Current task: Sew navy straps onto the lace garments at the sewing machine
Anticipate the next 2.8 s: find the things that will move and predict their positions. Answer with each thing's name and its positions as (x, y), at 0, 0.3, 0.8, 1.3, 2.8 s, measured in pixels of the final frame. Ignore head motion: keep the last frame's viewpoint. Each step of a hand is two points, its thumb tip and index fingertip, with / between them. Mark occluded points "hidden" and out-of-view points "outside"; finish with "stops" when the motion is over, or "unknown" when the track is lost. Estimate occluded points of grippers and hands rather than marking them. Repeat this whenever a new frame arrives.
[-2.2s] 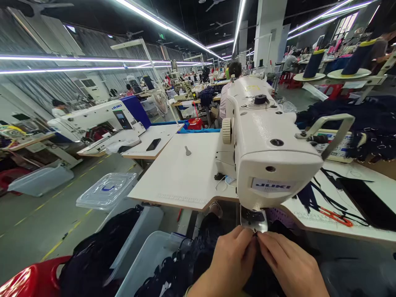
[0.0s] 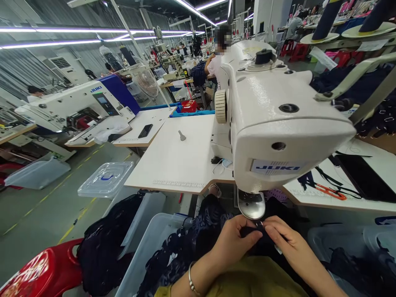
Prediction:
navy lace garment: (263, 245) (263, 245) (265, 249) (266, 251) (267, 232)
navy strap: (259, 225) (266, 220) (283, 236) (295, 241) hidden
left hand: (259, 234)/(257, 232) (258, 238)/(260, 238) (263, 239)/(262, 238) (262, 244)/(262, 241) (258, 220)/(258, 204)
right hand: (265, 227)/(258, 231) (263, 229)/(260, 228) (269, 233)/(265, 235) (271, 245)/(272, 249) (259, 185)/(254, 190)

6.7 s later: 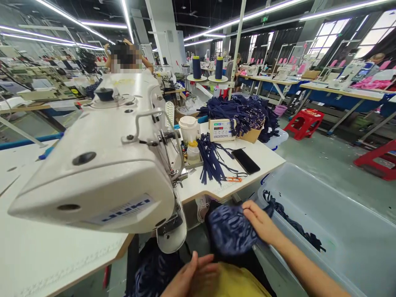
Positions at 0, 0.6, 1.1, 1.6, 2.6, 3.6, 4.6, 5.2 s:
navy lace garment: (232, 229) (196, 269) (184, 285) (199, 262) (196, 258) (198, 256) (201, 251) (176, 264)
left hand: (196, 253)/(207, 257) (161, 268)/(176, 263) (176, 255)/(177, 244) (177, 259)/(176, 243) (181, 255)/(175, 235) (181, 255)/(175, 235) (182, 253)/(174, 236) outside/(90, 289)
right hand: (246, 209)/(242, 214) (209, 249)/(205, 235) (188, 254)/(192, 256) (186, 218)/(191, 220) (184, 219)/(188, 225) (186, 219)/(189, 225) (196, 219)/(196, 217) (196, 229)/(197, 230)

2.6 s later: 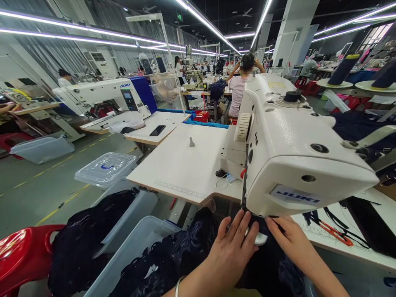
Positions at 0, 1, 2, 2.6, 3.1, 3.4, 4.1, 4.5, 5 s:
navy lace garment: (269, 262) (270, 262) (272, 261) (258, 249) (266, 265) (263, 258) (263, 258) (264, 256) (267, 265)
left hand: (255, 245)/(258, 225) (255, 244)/(257, 225) (257, 244)/(257, 225) (201, 210)/(207, 209) (252, 254)/(264, 235) (245, 244)/(258, 227) (243, 241)/(256, 224) (245, 244)/(256, 225) (248, 249)/(260, 233)
right hand: (266, 219)/(264, 226) (266, 220)/(263, 227) (272, 228)/(268, 226) (283, 240)/(278, 240) (266, 222)/(264, 221) (268, 214)/(268, 218) (267, 215)/(264, 217) (268, 217)/(267, 221) (269, 232)/(256, 218)

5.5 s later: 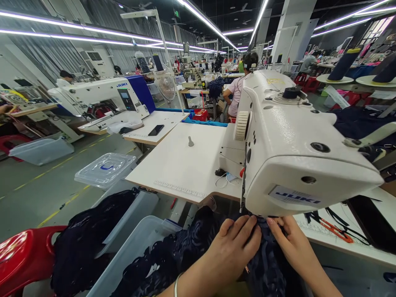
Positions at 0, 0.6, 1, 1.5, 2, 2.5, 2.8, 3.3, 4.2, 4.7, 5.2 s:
navy lace garment: (267, 264) (266, 260) (265, 258) (266, 256) (265, 254) (265, 254) (264, 253) (266, 252) (270, 259) (273, 261) (270, 263)
navy strap: hidden hidden hidden hidden hidden hidden hidden hidden hidden (310, 198) (301, 213)
left hand: (252, 248)/(259, 229) (247, 241)/(256, 225) (246, 241)/(256, 224) (248, 240)/(255, 223) (248, 239)/(256, 224) (247, 241)/(256, 224) (245, 242)/(253, 224) (250, 247)/(257, 227) (256, 262)/(265, 234) (263, 250)/(253, 221) (265, 246)/(264, 231)
right hand: (268, 219)/(268, 218) (266, 215)/(263, 210) (267, 216)/(265, 214) (267, 216)/(264, 213) (267, 215)/(264, 210) (267, 217)/(265, 215) (265, 217)/(263, 209) (267, 217)/(267, 209) (316, 201)/(316, 200) (308, 198)/(315, 206) (300, 213)/(295, 213)

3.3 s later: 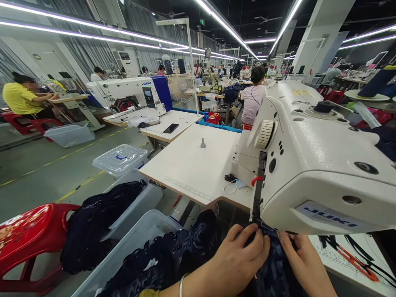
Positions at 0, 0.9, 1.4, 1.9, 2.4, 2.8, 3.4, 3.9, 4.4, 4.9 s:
navy lace garment: (275, 269) (281, 277) (283, 281) (281, 282) (274, 282) (279, 286) (282, 283) (282, 281) (284, 284) (288, 277)
navy strap: hidden hidden (328, 220) (319, 235) (302, 237) (292, 236) (285, 235) (285, 235) (285, 235) hidden
left hand: (260, 260)/(268, 240) (264, 278)/(277, 249) (273, 266)/(264, 233) (276, 262)/(275, 246) (257, 261)/(271, 255) (270, 266)/(279, 256) (268, 266)/(279, 256) (273, 267)/(282, 256) (270, 266)/(282, 256) (280, 262)/(278, 241)
right hand: (279, 232)/(278, 223) (335, 224)/(334, 224) (326, 220)/(333, 230) (318, 234)/(311, 233) (285, 236)/(281, 230) (281, 232)/(279, 236) (278, 234)/(275, 235) (282, 233)/(277, 230) (281, 233)/(281, 238) (275, 220)/(266, 216)

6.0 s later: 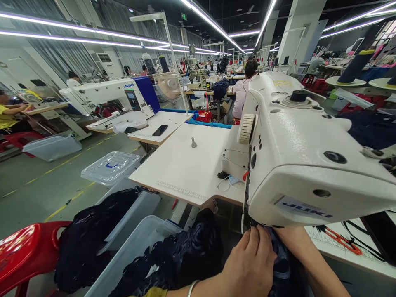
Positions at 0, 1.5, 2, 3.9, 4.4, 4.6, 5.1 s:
navy lace garment: (282, 266) (277, 262) (278, 264) (254, 237) (246, 243) (237, 245) (264, 286)
navy strap: hidden hidden hidden hidden (309, 231) (316, 246) (266, 255)
right hand: (261, 213)/(260, 216) (262, 217)/(256, 213) (266, 212)/(257, 207) (268, 204)/(261, 202) outside outside (274, 263)/(267, 247)

